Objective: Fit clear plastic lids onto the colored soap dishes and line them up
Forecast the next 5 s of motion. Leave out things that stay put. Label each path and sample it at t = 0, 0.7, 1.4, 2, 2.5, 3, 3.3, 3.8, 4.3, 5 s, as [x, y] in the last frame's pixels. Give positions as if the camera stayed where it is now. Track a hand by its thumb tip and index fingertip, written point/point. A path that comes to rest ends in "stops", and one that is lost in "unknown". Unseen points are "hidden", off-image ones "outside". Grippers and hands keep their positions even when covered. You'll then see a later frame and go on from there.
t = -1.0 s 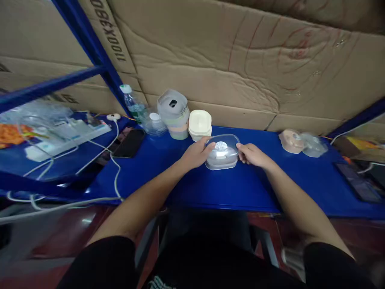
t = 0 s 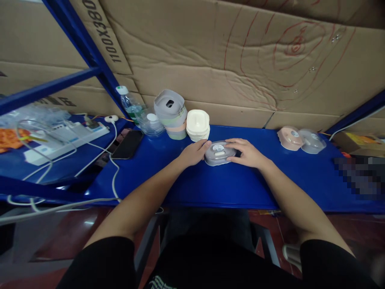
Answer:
clear plastic lid: [220, 151] [272, 134] [279, 134] stops
gray soap dish: [220, 155] [272, 138] [279, 138] stops
cream soap dish base: [198, 120] [198, 120] [198, 120] [198, 121] [224, 143] [220, 156] [214, 162] stops
gray soap dish: [169, 104] [169, 104] [169, 104] [169, 104] [169, 104] [169, 104] [169, 103] [169, 83] [231, 140] [216, 158]
left hand: [210, 141]/[209, 145] [216, 152]/[211, 143] [217, 154]/[213, 142] [195, 136]/[195, 129] [213, 152]/[212, 147] [189, 128]/[187, 122] [170, 120]/[163, 110] [165, 114]/[163, 110] [209, 141]/[208, 146] [207, 151]/[203, 155]
right hand: [228, 158]/[224, 146] [266, 136]/[271, 132] [282, 139]/[285, 133] [244, 144]/[246, 136] [246, 136]/[242, 128] [229, 167]/[227, 162] [223, 170]/[226, 171] [224, 162]/[222, 155] [237, 143]/[237, 141] [224, 151]/[236, 166]

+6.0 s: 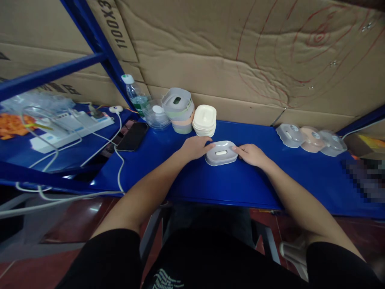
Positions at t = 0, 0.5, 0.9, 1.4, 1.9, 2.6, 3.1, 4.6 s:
clear plastic lid: [158, 113] [158, 113] [157, 111] [150, 104] [122, 78] [230, 140] [224, 142] [221, 151]
left hand: [214, 145]/[212, 143] [159, 107]/[149, 103] [166, 117]/[149, 100] [163, 114]/[133, 92] [144, 101]/[100, 83] [220, 147]/[216, 135] [216, 141]/[214, 129] [216, 145]/[210, 150]
right hand: [231, 147]/[240, 160] [231, 152]/[240, 160] [231, 152]/[242, 159] [231, 152]/[242, 159] [232, 152]/[242, 159] [243, 143]/[245, 133] [239, 140]/[242, 150] [233, 147]/[241, 157]

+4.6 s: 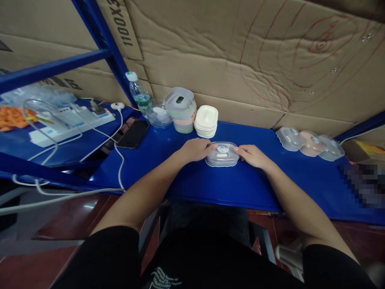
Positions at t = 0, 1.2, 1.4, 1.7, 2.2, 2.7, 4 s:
gray soap dish: [222, 157] [249, 139] [270, 135] [270, 134] [270, 133] [274, 137] [274, 137]
clear plastic lid: [222, 152] [250, 135] [270, 131] [270, 131] [270, 130] [274, 133] [274, 133]
cream soap dish base: [207, 117] [207, 117] [207, 117] [207, 117] [215, 118] [224, 150] [220, 151]
gray soap dish: [179, 100] [179, 100] [179, 100] [179, 100] [179, 100] [179, 100] [187, 85]
left hand: [216, 146]/[210, 150] [217, 144]/[209, 143] [216, 146]/[209, 142] [213, 140]/[209, 133] [208, 133]/[205, 125] [216, 161]/[212, 151] [183, 109]/[178, 108]
right hand: [233, 148]/[241, 158] [251, 146]/[255, 132] [263, 141]/[271, 129] [264, 140]/[270, 130] [256, 142]/[262, 132] [245, 145]/[245, 136] [242, 150]/[240, 142]

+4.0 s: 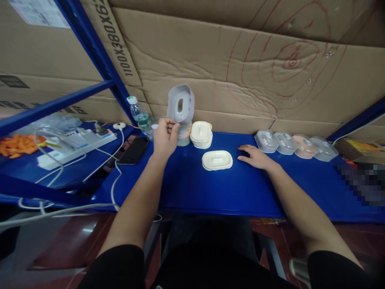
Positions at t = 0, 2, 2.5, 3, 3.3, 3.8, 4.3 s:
gray soap dish: [181, 104] [219, 158] stops
clear plastic lid: [155, 128] [155, 128] [158, 128] [183, 116] [225, 141] [225, 145] [217, 153]
left hand: [178, 125]/[174, 124] [182, 131]/[180, 134] [154, 122]/[142, 119] [192, 134]/[166, 112] [216, 152]/[214, 139] [210, 150]/[216, 145] [209, 161]/[212, 149]
right hand: [238, 158]/[235, 150] [229, 152]/[236, 163] [229, 156]/[238, 164] [236, 149]/[232, 144] [249, 140]/[231, 138] [237, 148]/[233, 138] [230, 154]/[227, 140]

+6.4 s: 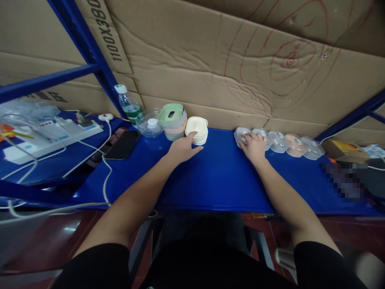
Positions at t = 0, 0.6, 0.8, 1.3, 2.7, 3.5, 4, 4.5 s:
cream soap dish base: [197, 127] [203, 124] [218, 149] [209, 162] stops
left hand: [201, 147]/[197, 134] [198, 142]/[197, 136] [208, 157]/[203, 151] [205, 157]/[200, 155] [174, 126]/[171, 123] [175, 126]/[169, 122] [173, 124]/[169, 121] [173, 124]/[169, 121]
right hand: [240, 141]/[240, 136] [235, 144]/[236, 134] [230, 152]/[227, 138] [228, 158]/[218, 154] [226, 160]/[220, 154] stops

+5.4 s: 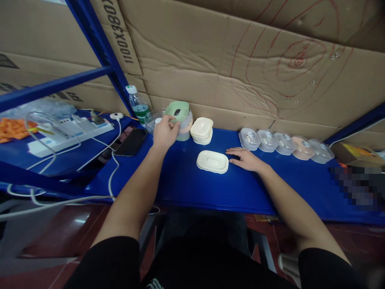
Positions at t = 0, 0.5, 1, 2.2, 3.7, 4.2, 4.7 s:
green soap dish: [177, 112] [175, 106] [213, 145] [216, 164] [223, 158] stops
left hand: [178, 123]/[175, 120] [178, 121]/[173, 118] [202, 151]/[203, 146] [204, 155]/[204, 157] [163, 127]/[160, 126] [164, 125]/[156, 123] [164, 123]/[155, 124]
right hand: [229, 161]/[224, 154] [229, 160]/[224, 154] [237, 150]/[253, 125] [225, 155]/[220, 155] [230, 154]/[229, 153] stops

